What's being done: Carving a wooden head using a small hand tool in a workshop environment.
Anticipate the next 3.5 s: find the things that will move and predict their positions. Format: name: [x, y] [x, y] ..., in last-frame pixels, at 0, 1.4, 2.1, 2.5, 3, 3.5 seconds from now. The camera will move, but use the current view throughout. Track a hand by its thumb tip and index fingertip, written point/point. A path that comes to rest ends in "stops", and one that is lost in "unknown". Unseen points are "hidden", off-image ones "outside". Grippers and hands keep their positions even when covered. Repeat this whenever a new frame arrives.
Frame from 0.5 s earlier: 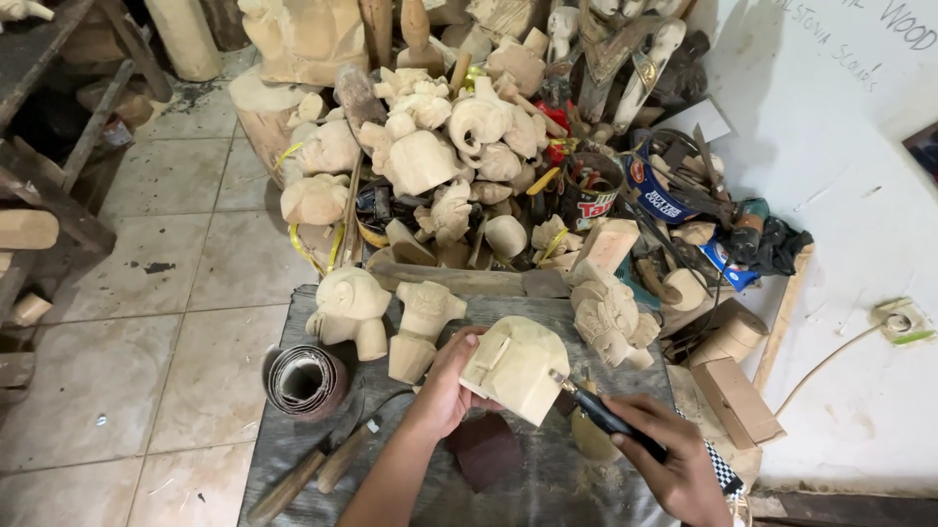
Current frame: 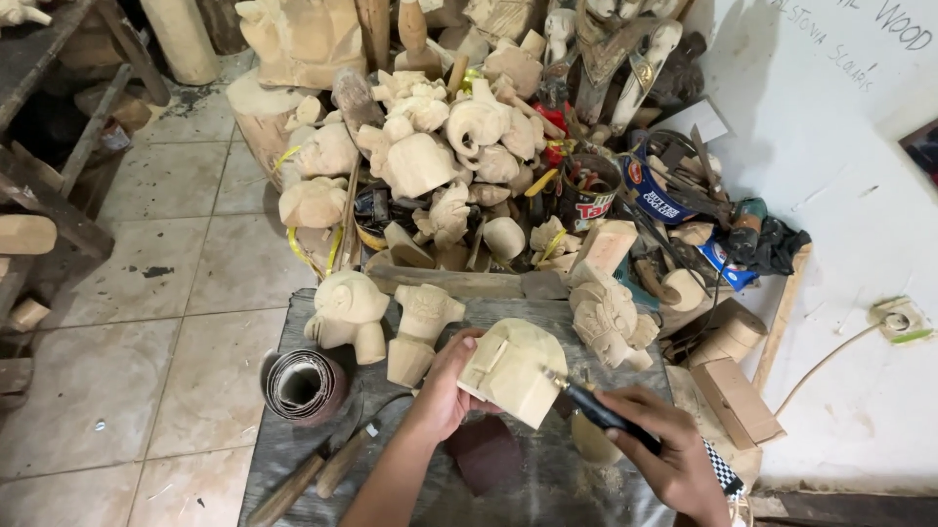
pale wooden head block: [513, 370] [513, 370] [512, 369] [514, 370] [513, 370] [499, 345]
black rotary carving tool: [602, 414] [606, 416] [606, 425] [605, 412] [600, 412] [582, 366]
left hand: [469, 343]/[489, 341] [471, 343]/[488, 341] [469, 341]/[487, 340] [473, 344]/[490, 339] [470, 343]/[488, 342] [450, 324]/[483, 322]
right hand: [608, 431]/[595, 393] [611, 435]/[596, 398] [611, 441]/[593, 397] [610, 430]/[596, 392] [606, 428]/[592, 390] [592, 385]/[576, 345]

